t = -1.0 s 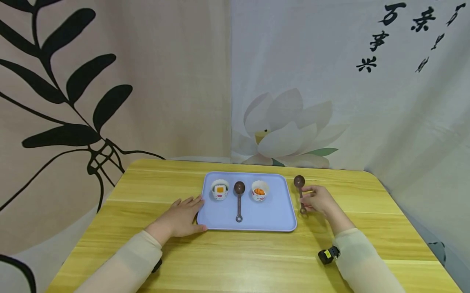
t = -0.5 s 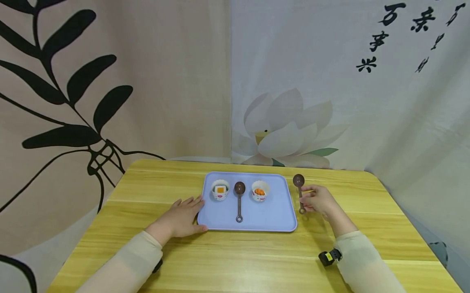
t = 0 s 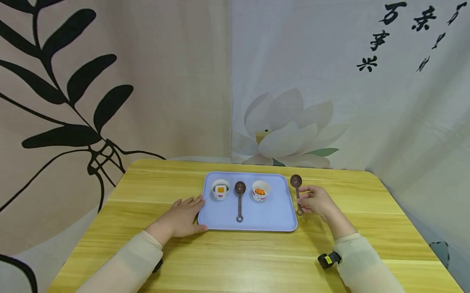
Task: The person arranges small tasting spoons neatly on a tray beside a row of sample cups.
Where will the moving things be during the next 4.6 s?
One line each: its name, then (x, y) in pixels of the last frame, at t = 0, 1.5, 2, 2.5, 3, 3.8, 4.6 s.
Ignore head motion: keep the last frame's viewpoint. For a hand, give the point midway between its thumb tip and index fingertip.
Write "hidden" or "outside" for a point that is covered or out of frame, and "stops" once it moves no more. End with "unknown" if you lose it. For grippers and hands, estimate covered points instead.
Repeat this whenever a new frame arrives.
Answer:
brown plastic tasting spoon: (297, 192) (285, 196) (282, 198) (280, 199) stops
right hand: (292, 195) (281, 199) (278, 201) stops

